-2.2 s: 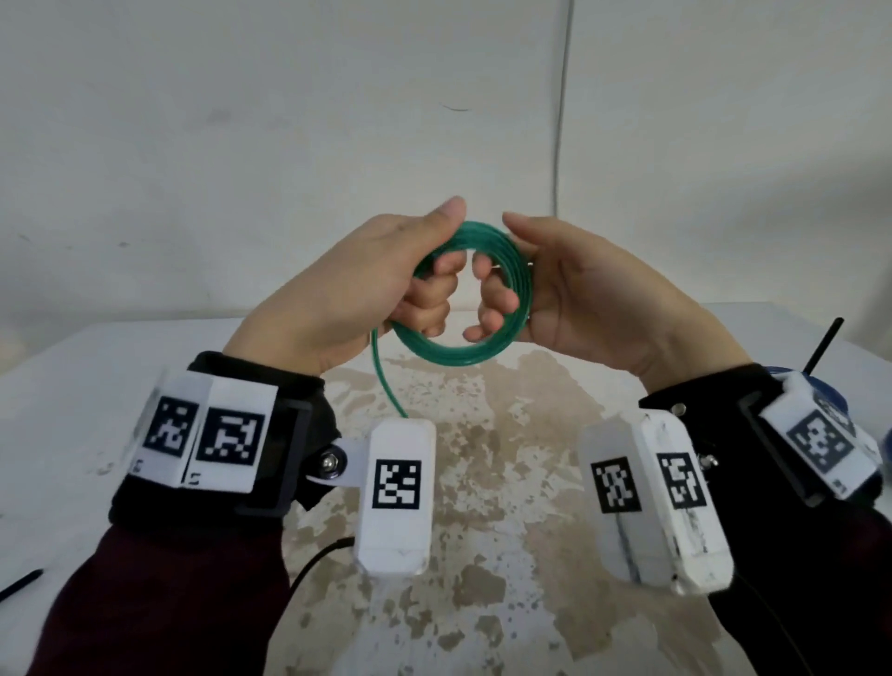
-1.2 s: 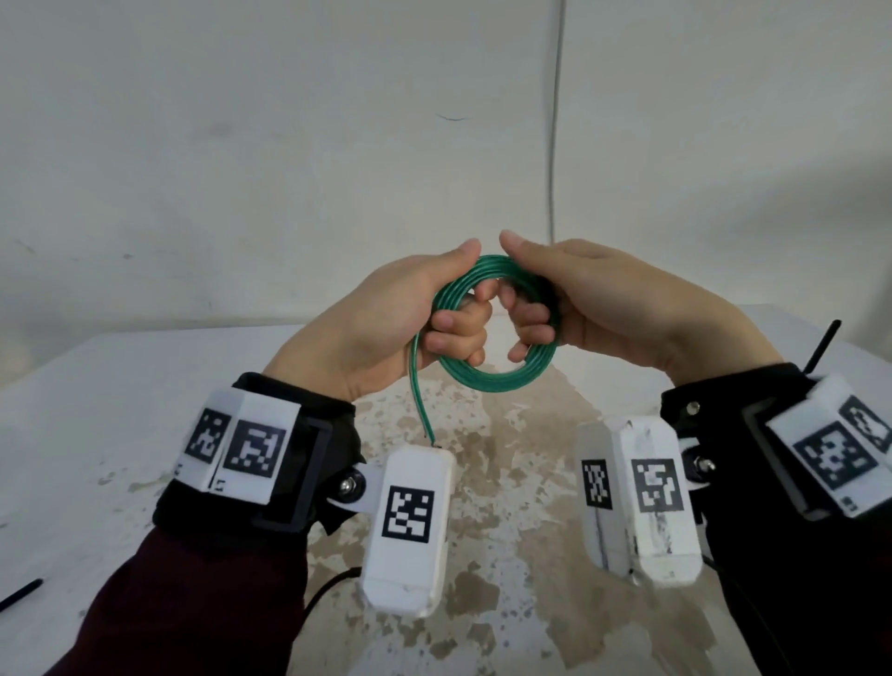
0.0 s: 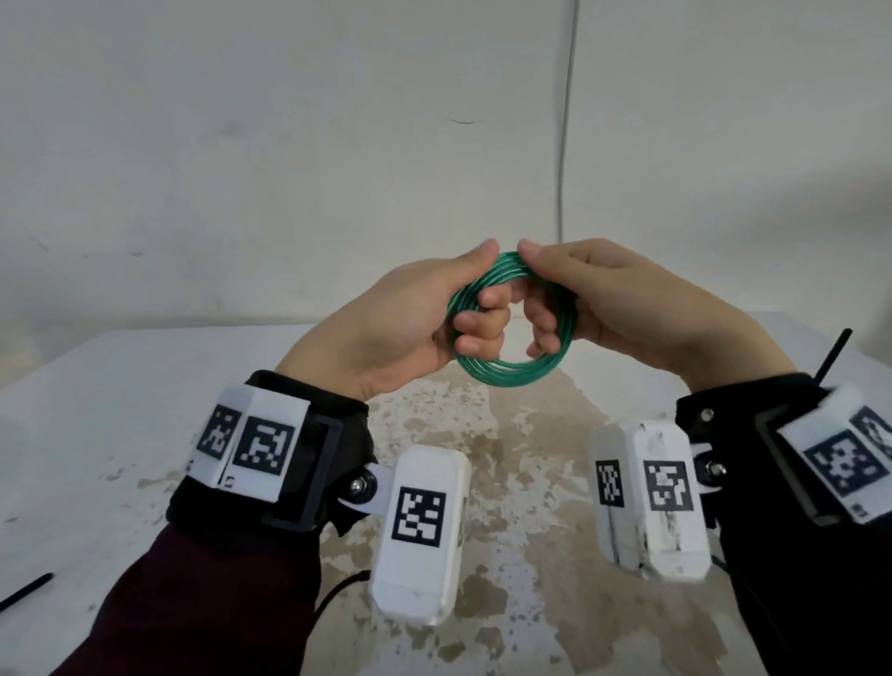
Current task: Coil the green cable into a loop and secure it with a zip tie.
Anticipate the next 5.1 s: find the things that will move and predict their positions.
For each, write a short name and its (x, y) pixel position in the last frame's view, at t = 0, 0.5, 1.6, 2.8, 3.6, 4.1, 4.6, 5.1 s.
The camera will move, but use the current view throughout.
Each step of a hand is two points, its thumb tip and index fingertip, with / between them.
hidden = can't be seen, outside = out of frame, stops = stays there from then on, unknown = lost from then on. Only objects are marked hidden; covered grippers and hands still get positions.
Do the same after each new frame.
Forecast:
green coiled cable: (510, 319) (509, 315) (444, 414) (314, 492) (492, 510) (495, 512) (498, 494) (509, 506)
black zip tie: (20, 595) (20, 595) (20, 595) (313, 346) (428, 382) (424, 398) (489, 435) (504, 451)
left hand: (495, 242)/(490, 300) (473, 257)/(490, 262) (416, 313)/(430, 347) (246, 399)/(252, 354) (416, 383)/(445, 416) (425, 399)/(428, 392) (465, 413)/(467, 401) (478, 434)/(496, 450)
right hand: (517, 243)/(506, 303) (523, 240)/(505, 265) (452, 329)/(468, 357) (309, 391)/(322, 418) (462, 431)/(475, 448) (467, 428)/(480, 447) (470, 418)/(478, 435) (480, 425)/(485, 430)

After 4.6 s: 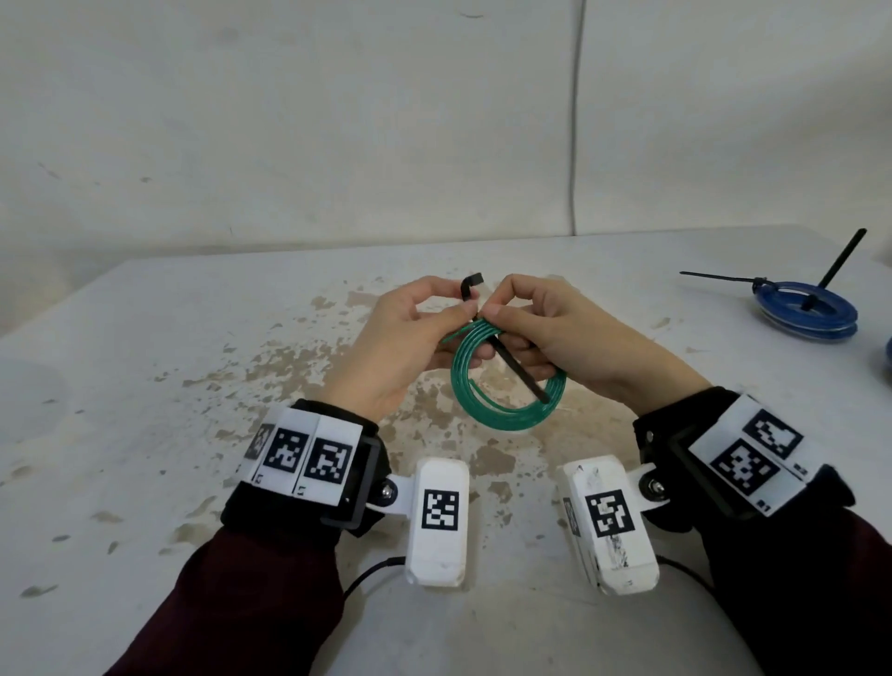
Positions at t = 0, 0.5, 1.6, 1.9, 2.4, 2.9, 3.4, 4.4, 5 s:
green coiled cable: (507, 375) (517, 387) (488, 363) (479, 361) (479, 368) (479, 368) (483, 379) (491, 393) (493, 390)
black zip tie: (499, 347) (517, 362) (468, 297) (488, 327) (489, 336) (489, 337) (485, 333) (505, 300) (505, 293)
left hand: (477, 304)/(478, 295) (489, 324)/(505, 340) (459, 300)/(473, 307) (452, 296)/(466, 307) (456, 299)/(477, 308) (452, 301)/(471, 306) (475, 302)/(492, 318) (485, 311)/(500, 334) (480, 311)/(509, 330)
right hand: (482, 308)/(489, 323) (490, 317)/(495, 323) (474, 305)/(477, 320) (483, 282)/(503, 330) (481, 296)/(497, 341) (482, 301)/(498, 344) (474, 299)/(485, 301) (488, 303)/(503, 310) (489, 294)/(496, 308)

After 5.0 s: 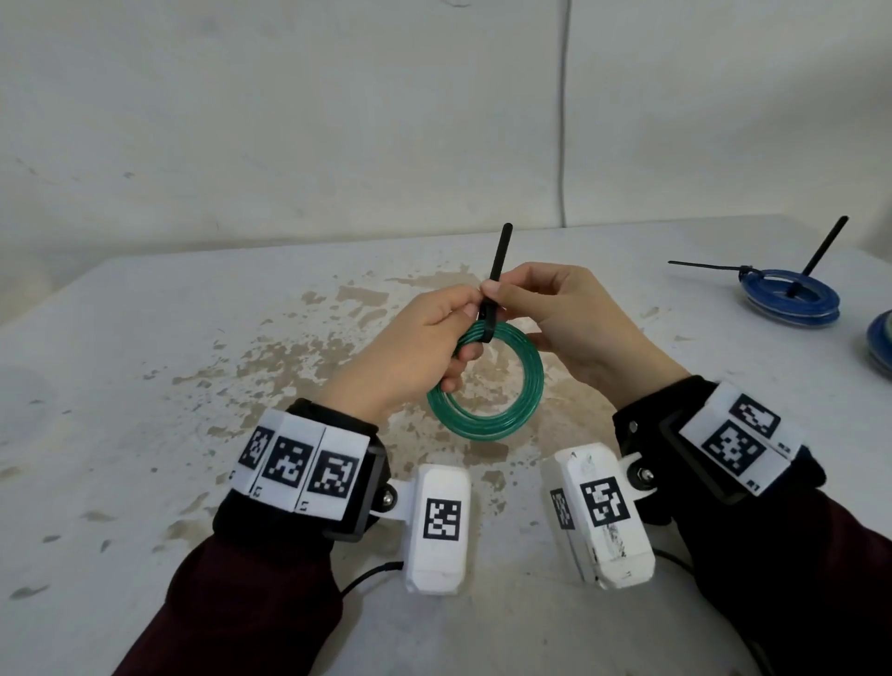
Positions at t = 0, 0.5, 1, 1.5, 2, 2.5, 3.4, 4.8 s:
green coiled cable: (485, 381) (501, 377) (489, 381) (452, 318) (493, 358) (511, 352) (506, 351) (499, 371)
black zip tie: (495, 282) (510, 275) (508, 278) (405, 249) (462, 281) (489, 262) (488, 256) (491, 266)
left hand: (471, 302)/(500, 321) (480, 308)/(512, 326) (498, 301)/(513, 330) (415, 261)/(441, 265) (464, 310)/(490, 294) (475, 293)/(460, 317) (471, 292)/(492, 307) (481, 308)/(509, 314)
right hand: (479, 285)/(487, 299) (495, 274)/(513, 290) (493, 273)/(516, 289) (482, 323)/(461, 315) (492, 266)/(474, 296) (487, 271)/(479, 299) (486, 267)/(470, 287) (482, 289)/(489, 290)

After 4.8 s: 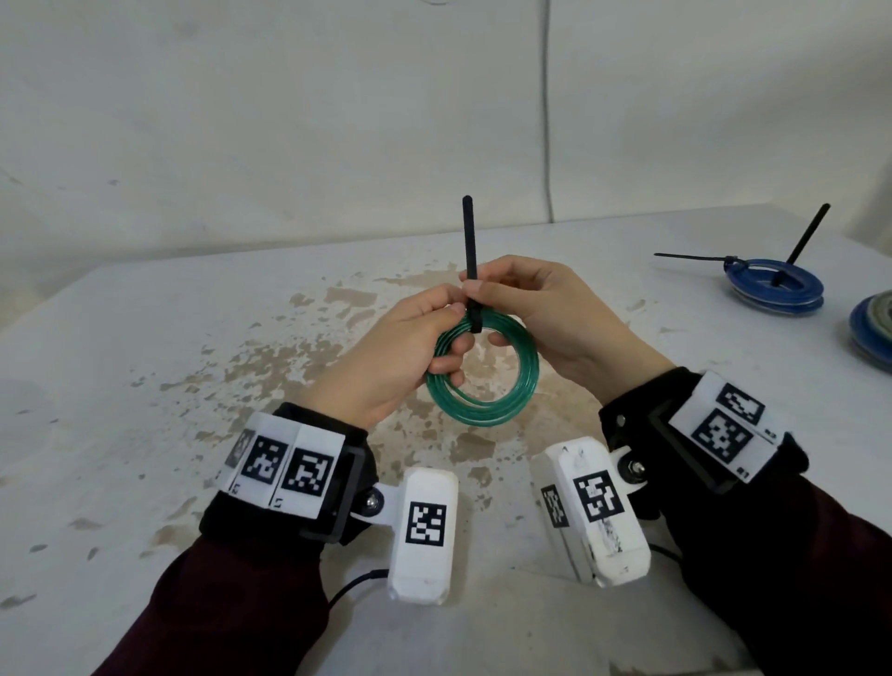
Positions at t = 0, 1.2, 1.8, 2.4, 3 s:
green coiled cable: (482, 368) (462, 378) (460, 381) (494, 348) (745, 233)
black zip tie: (471, 263) (473, 278) (483, 266) (467, 247) (660, 195)
left hand: (463, 306)/(491, 311) (471, 309)/(485, 321) (475, 302)/(478, 323) (478, 285)/(493, 280) (702, 223)/(702, 212)
right hand: (462, 287)/(470, 287) (459, 282)/(467, 294) (467, 283)/(488, 297) (485, 272)/(478, 294) (796, 320)/(789, 334)

